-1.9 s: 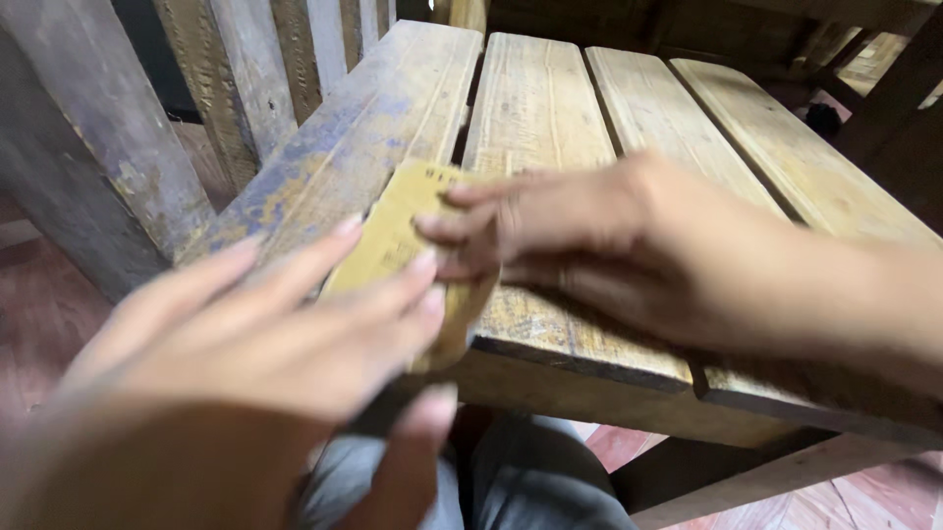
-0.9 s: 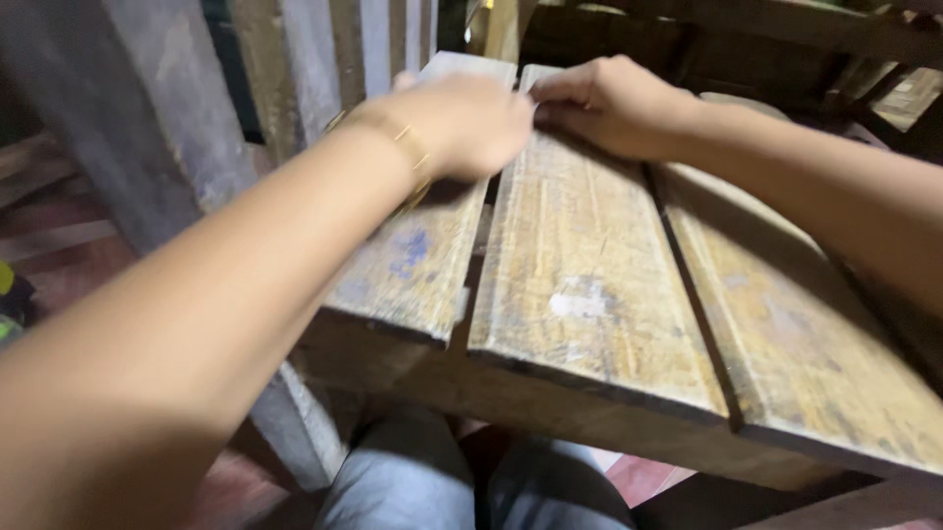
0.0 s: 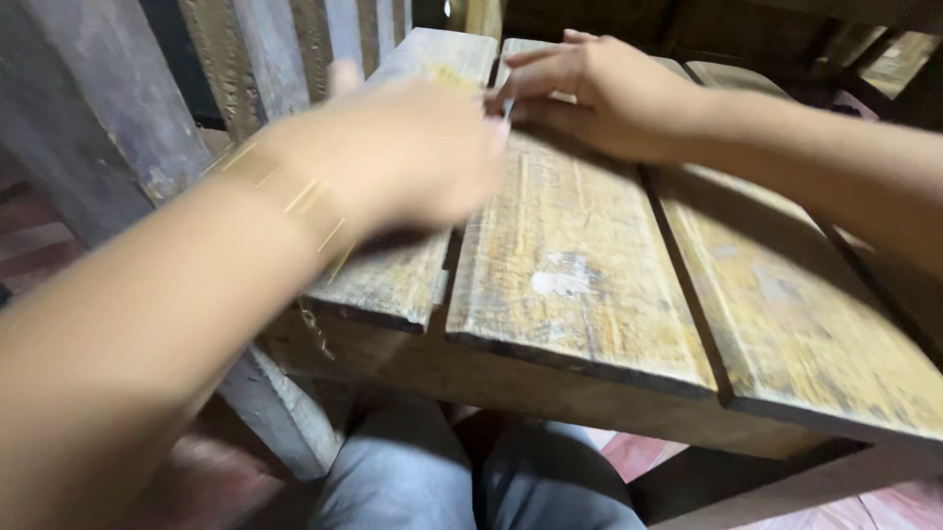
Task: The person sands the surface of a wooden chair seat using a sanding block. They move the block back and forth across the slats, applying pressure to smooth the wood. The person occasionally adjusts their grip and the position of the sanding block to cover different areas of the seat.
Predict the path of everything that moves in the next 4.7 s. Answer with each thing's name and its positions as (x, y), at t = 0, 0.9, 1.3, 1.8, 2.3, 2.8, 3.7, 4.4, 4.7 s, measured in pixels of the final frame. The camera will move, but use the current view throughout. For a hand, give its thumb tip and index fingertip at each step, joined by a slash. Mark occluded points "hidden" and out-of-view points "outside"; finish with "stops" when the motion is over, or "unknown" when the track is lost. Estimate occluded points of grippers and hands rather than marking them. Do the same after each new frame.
yellow-backed gray sandpaper sheet: (454, 82) (404, 208) (447, 112) (452, 101) (458, 91) (419, 209) hidden (437, 140) (443, 123)
left hand: (483, 137)/(457, 162) (459, 334)/(475, 227) (439, 173)/(415, 170) (509, 50)/(489, 68) (479, 120)/(450, 185) (414, 326)/(436, 265) (487, 102)/(463, 127) (432, 229)/(417, 238) (516, 57)/(501, 64)
right hand: (515, 126)/(487, 106) (502, 232)/(460, 206) (511, 153)/(486, 134) (516, 74)/(507, 59) (507, 130)/(483, 115) (517, 269)/(470, 244) (513, 112)/(493, 93) (516, 177)/(487, 161) (531, 71)/(519, 55)

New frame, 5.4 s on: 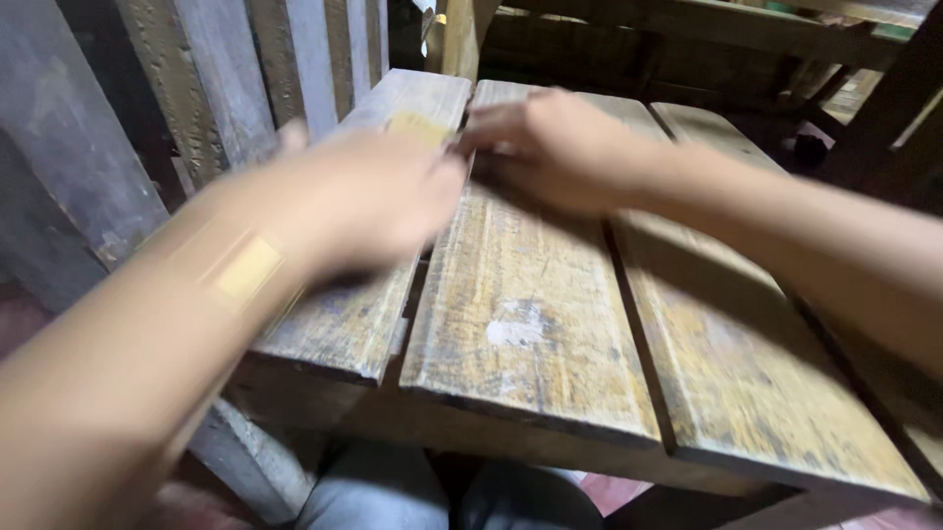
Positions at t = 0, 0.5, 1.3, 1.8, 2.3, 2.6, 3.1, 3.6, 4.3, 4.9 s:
yellow-backed gray sandpaper sheet: (418, 132) (383, 240) (345, 328) (365, 134) (345, 171) (326, 179) (337, 215) (339, 205) (287, 207) (337, 189)
left hand: (439, 178)/(421, 188) (376, 327)/(381, 326) (301, 451)/(367, 347) (249, 379)/(260, 273) (299, 294)/(291, 202) (308, 308)/(280, 217) (311, 300)/(243, 207) (305, 299)/(230, 196) (270, 326)/(195, 217) (273, 336)/(193, 201)
right hand: (480, 170)/(456, 150) (477, 285)/(433, 256) (434, 384)/(387, 336) (393, 156)/(389, 147) (371, 196)/(360, 171) (359, 215)/(336, 201) (382, 312)/(328, 260) (401, 276)/(353, 258) (335, 270)/(307, 263) (357, 225)/(340, 225)

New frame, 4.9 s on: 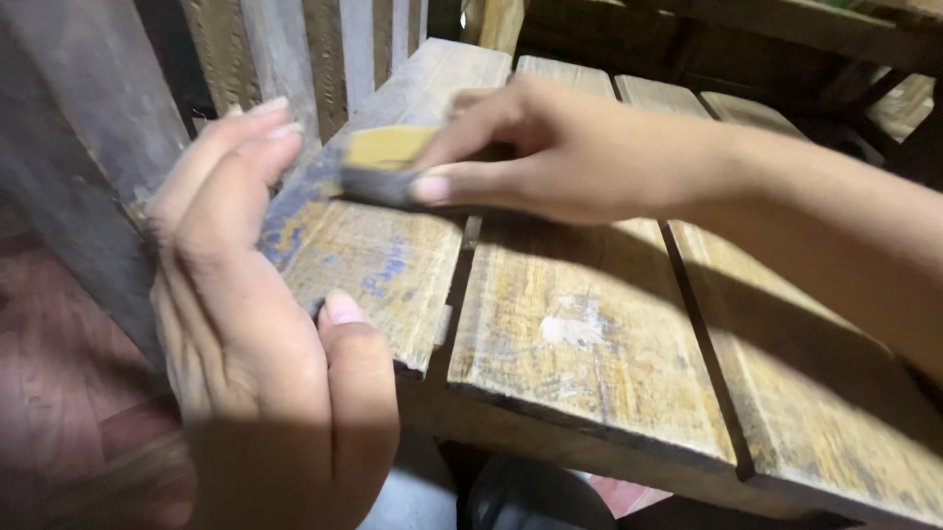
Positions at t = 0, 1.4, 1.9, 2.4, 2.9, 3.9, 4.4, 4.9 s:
yellow-backed gray sandpaper sheet: (395, 166) (404, 208) (380, 213) (392, 217) (383, 219) (371, 238) (404, 234) (397, 235)
left hand: (332, 319)/(267, 167) (338, 311)/(283, 170) (334, 318)/(283, 164) (342, 319)/(283, 155) (342, 313)/(291, 157) (388, 323)/(280, 165) (425, 334)/(259, 139) (432, 333)/(195, 122)
right hand: (415, 206)/(392, 205) (403, 217)/(381, 223) (382, 233)/(356, 236) (401, 237)/(375, 234) (394, 243)/(368, 239) (384, 266)/(357, 262) (421, 262)/(391, 255) (410, 267)/(382, 257)

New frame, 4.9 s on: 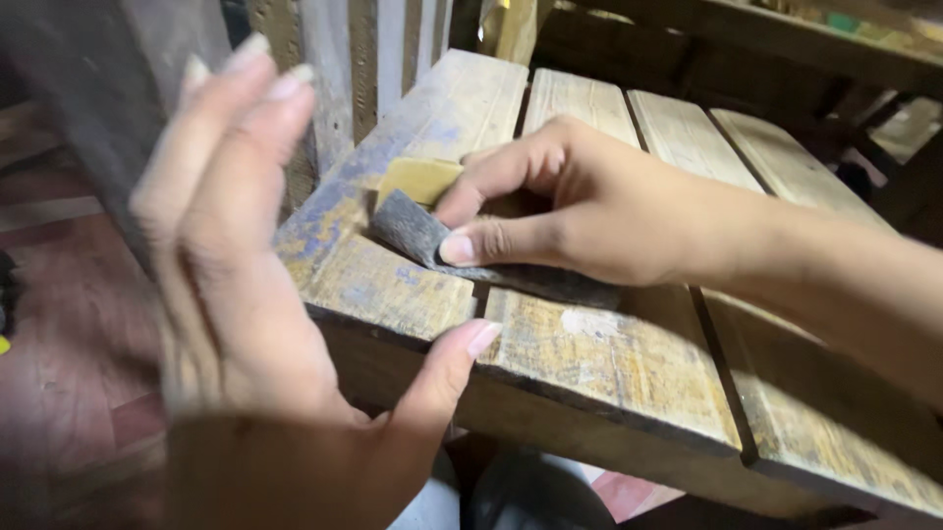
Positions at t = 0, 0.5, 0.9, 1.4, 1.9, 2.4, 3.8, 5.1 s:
yellow-backed gray sandpaper sheet: (427, 224) (399, 217) (387, 195) (389, 207) (419, 234) (328, 200) (360, 210) (365, 206)
left hand: (461, 313)/(281, 105) (465, 306)/(247, 94) (463, 312)/(239, 91) (459, 314)/(242, 89) (454, 336)/(271, 149) (372, 342)/(315, 295) (281, 387)/(328, 291) (290, 296)/(278, 331)
right hand: (440, 254)/(412, 244) (417, 253)/(394, 242) (404, 235)/(388, 227) (403, 247)/(393, 245) (436, 271)/(428, 275) (358, 243)/(351, 239) (368, 242)/(378, 240) (381, 256)/(381, 239)

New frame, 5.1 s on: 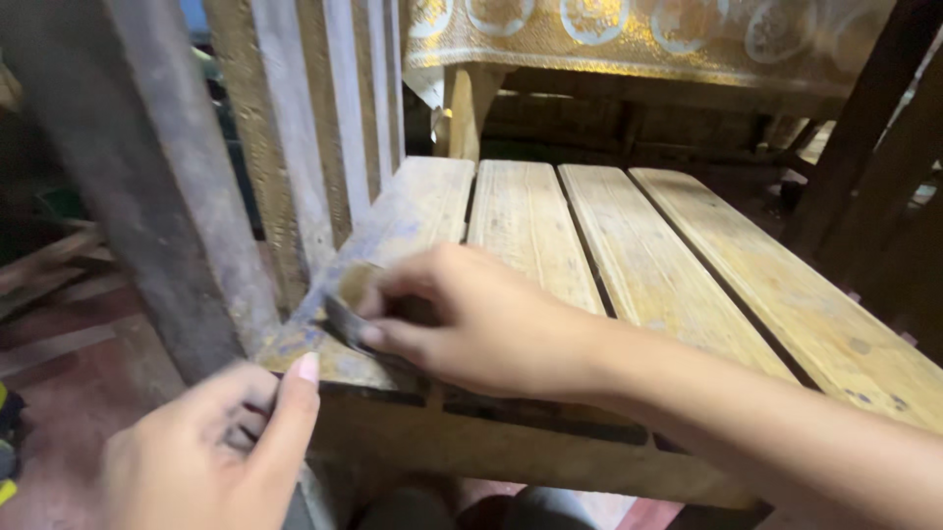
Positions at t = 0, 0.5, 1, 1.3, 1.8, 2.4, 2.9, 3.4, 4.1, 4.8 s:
yellow-backed gray sandpaper sheet: (351, 305) (313, 301) (286, 331) (281, 329) (300, 321) (284, 333) (285, 322) (291, 332) (285, 325) (348, 341)
left hand: (301, 382)/(293, 413) (281, 360)/(319, 384) (277, 353)/(339, 384) (260, 360)/(352, 401) (265, 360)/(342, 395) (280, 362)/(344, 396) (280, 369)/(349, 403) (292, 359)/(367, 398) (292, 362)/(370, 398) (297, 358)/(363, 423)
right hand: (365, 338)/(366, 326) (322, 327)/(328, 319) (313, 319)/(310, 316) (294, 314)/(295, 304) (306, 326)/(308, 310) (296, 325)/(294, 308) (293, 314)/(286, 304) (293, 333)/(306, 323) (278, 314)/(282, 301) (350, 344)/(352, 338)

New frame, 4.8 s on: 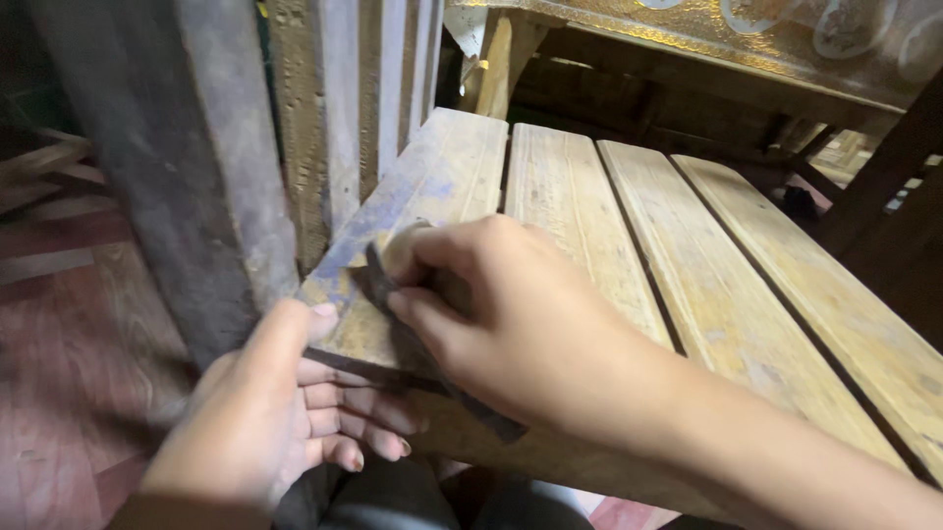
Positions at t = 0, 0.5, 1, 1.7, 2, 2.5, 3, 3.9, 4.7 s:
yellow-backed gray sandpaper sheet: (395, 294) (362, 267) (403, 209) (450, 175) (455, 135) (429, 142) (440, 161) (423, 148) (416, 184)
left hand: (325, 304)/(388, 382) (334, 286)/(394, 375) (423, 262)/(432, 321) (463, 289)/(444, 232) (476, 252)/(453, 214) (469, 248)/(431, 200) (469, 249)/(424, 227) (465, 233)/(448, 212) (424, 247)/(399, 188)
right hand: (399, 298)/(397, 291) (396, 255)/(392, 251) (423, 226)/(426, 212) (467, 190)/(467, 183) (462, 140)/(462, 137) (441, 144)/(444, 142) (448, 160)/(449, 158) (436, 141)/(430, 136) (433, 190)/(428, 182)

